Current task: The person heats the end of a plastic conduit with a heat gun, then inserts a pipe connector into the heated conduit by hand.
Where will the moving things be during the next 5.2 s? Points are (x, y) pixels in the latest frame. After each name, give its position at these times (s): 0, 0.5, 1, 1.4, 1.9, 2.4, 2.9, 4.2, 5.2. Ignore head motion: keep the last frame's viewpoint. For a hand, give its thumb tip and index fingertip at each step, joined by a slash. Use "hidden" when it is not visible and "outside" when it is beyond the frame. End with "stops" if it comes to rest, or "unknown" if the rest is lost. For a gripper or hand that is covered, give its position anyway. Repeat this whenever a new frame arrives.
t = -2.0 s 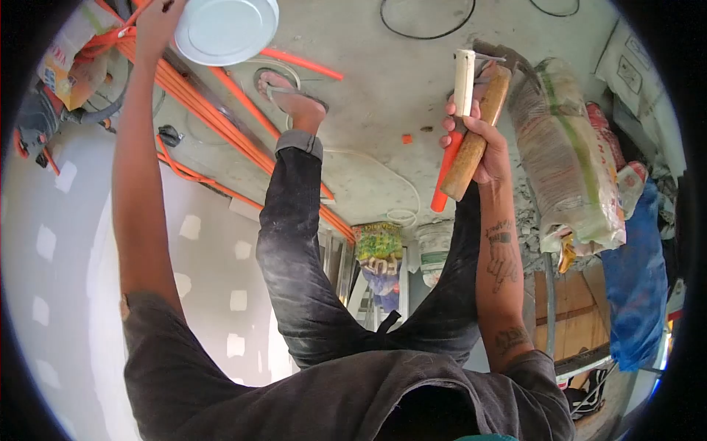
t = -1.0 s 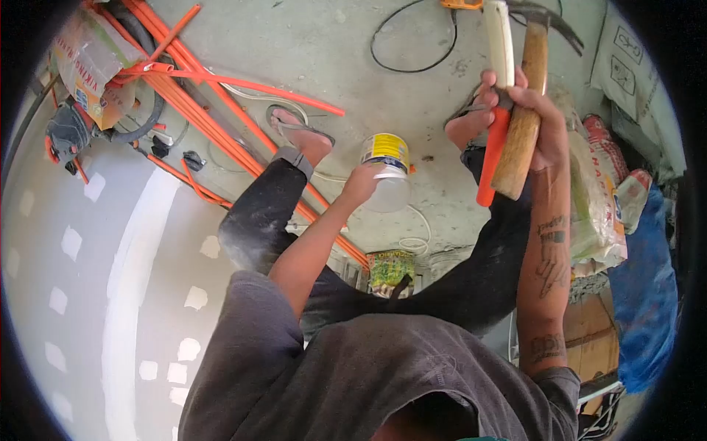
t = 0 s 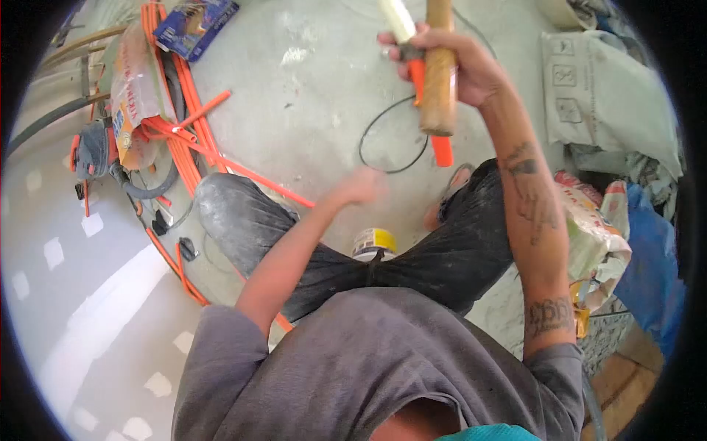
wooden-handled claw hammer: (440, 55) (399, 89) (395, 147) (365, 166) stops
short orange conduit with darkened end: (426, 106) (320, 177) (372, 281) (385, 160) (425, 188) (431, 142) (543, 115) (364, 67) (372, 101)
short white pipe with cross nail: (398, 18) (218, 164) outside (117, 307) (280, 386) (342, 143) (314, 30) (306, 113) (306, 113)
yellow-orange heat gun: (419, 97) (419, 97) (419, 97) (419, 97) (419, 97) (419, 97) (419, 97) (438, 68) (583, 20)
left hand: (387, 190)/(379, 186) (228, 87)/(249, 93) (98, 35)/(129, 149) outside/(225, 40) outside/(290, 62) outside/(299, 18) outside (367, 42)/(371, 55) (392, 89)/(374, 92)
right hand: (417, 37)/(400, 32) (391, 121)/(393, 109) (388, 107)/(389, 107) (343, 140)/(394, 149) (387, 154)/(409, 150) (408, 124)/(426, 123) (492, 75)/(492, 93) (426, 75)/(439, 75) (580, 23)/(567, 17)

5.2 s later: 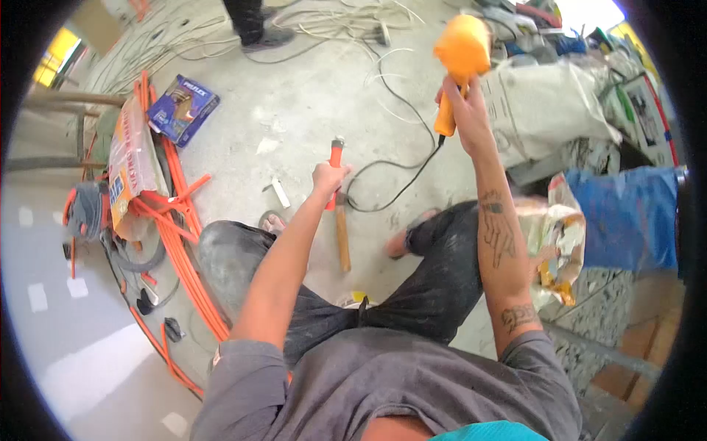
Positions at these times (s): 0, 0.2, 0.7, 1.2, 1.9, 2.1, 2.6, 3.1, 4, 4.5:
wooden-handled claw hammer: (341, 228) (341, 228) (345, 228) (341, 260) (340, 253) stops
short orange conduit with darkened end: (334, 173) (328, 216) (337, 227) (335, 259) (325, 92) (318, 89) (289, 102) (297, 96) stops
yellow-orange heat gun: (462, 57) (455, 80) (455, 57) (458, 44) (468, 55) (450, 72) (407, 91) (400, 94) (398, 93) (392, 86)
left hand: (348, 161)/(334, 166) (347, 212)/(332, 219) (354, 223)/(341, 227) (346, 248)/(334, 253) (341, 91)/(332, 91) (330, 89)/(323, 96) (285, 110)/(276, 106) (294, 105)/(283, 103) (290, 105)/(282, 96) (288, 110)/(281, 102)
right hand: (452, 62)/(446, 62) (454, 86)/(442, 90) (456, 76)/(440, 75) (462, 70)/(442, 68) (477, 75)/(455, 70) (448, 90)/(441, 88) (406, 117)/(411, 111) (398, 118)/(402, 109) (397, 115)/(402, 111) (391, 111)/(396, 100)

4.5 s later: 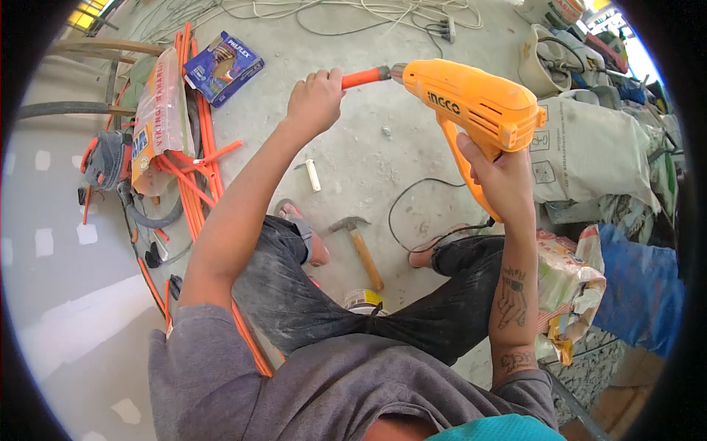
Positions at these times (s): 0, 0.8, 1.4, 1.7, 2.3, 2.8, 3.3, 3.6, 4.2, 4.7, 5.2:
short orange conduit with darkened end: (350, 80) (354, 78) (354, 80) (354, 82) (353, 79) (353, 78) (350, 79) (351, 77) (352, 76) (359, 80) (364, 73)
left hand: (339, 97)/(333, 86) (344, 87)/(338, 77) (341, 86)/(337, 79) (342, 85)/(338, 78) (341, 86)/(336, 79) (339, 84)/(332, 78) (347, 85)/(336, 79) (346, 86)/(334, 77) (343, 83)/(337, 70) (354, 96)/(341, 85) (362, 94)/(346, 85)

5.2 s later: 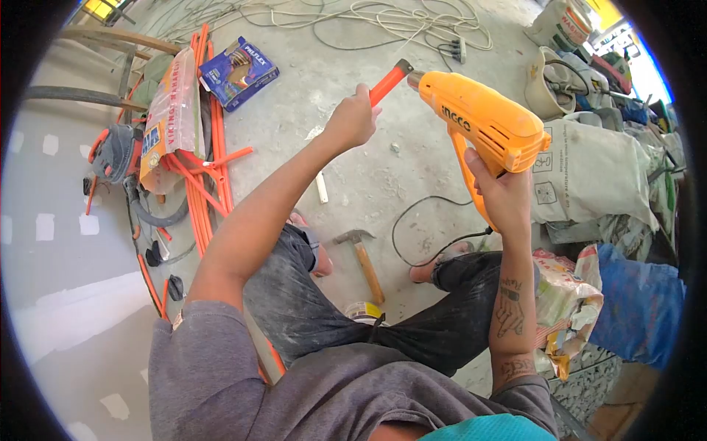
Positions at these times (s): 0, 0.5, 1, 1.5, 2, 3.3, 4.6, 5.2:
short orange conduit with darkened end: (381, 89) (382, 84) (382, 86) (379, 86) (378, 82) (381, 74) (380, 73) (380, 65)
yellow-orange heat gun: (481, 123) (486, 124) (485, 123) (487, 123) (496, 119) (486, 118) stops
left hand: (378, 110)/(363, 100) (377, 98)/(364, 93) (376, 101)/(364, 90) (374, 101)/(361, 89) (373, 100)/(369, 87) (377, 92)/(367, 79) (375, 89)/(363, 76) (370, 85)/(360, 69)
right hand: (469, 153)/(479, 141) (475, 153)/(480, 142) (473, 154)/(478, 144) (469, 155)/(478, 141) (484, 148)/(493, 135) (473, 148)/(480, 135) stops

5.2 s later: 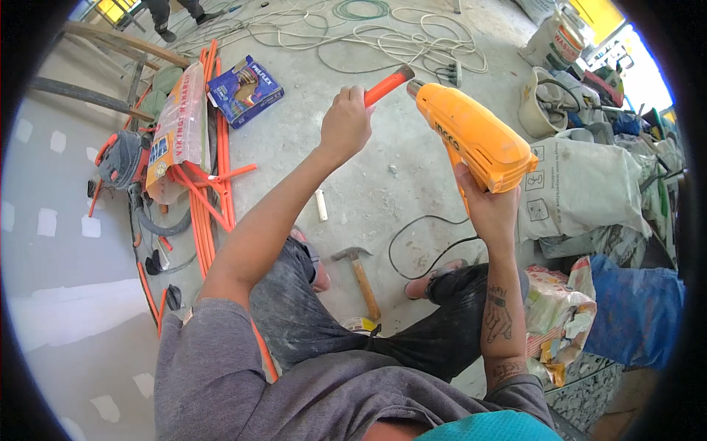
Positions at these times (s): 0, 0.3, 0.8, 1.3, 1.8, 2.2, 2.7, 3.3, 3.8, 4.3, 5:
left hand: (370, 109)/(362, 94) (371, 110)/(362, 97) (371, 110)/(364, 97) (371, 110)/(365, 98) (375, 117)/(361, 109) (375, 108)/(364, 105) (375, 108)/(364, 102) (377, 106)/(365, 99) (373, 104)/(363, 98) stops

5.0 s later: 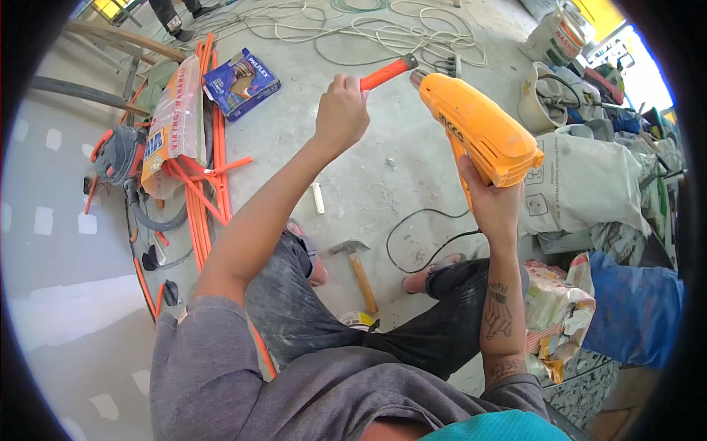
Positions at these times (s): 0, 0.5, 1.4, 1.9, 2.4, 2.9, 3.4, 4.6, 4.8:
left hand: (367, 93)/(357, 85) (365, 95)/(358, 84) (367, 96)/(360, 85) (362, 91)/(357, 78) (366, 90)/(362, 76) (362, 84)/(366, 72) (368, 106)/(355, 102) (381, 111)/(367, 99) (380, 110)/(366, 98)

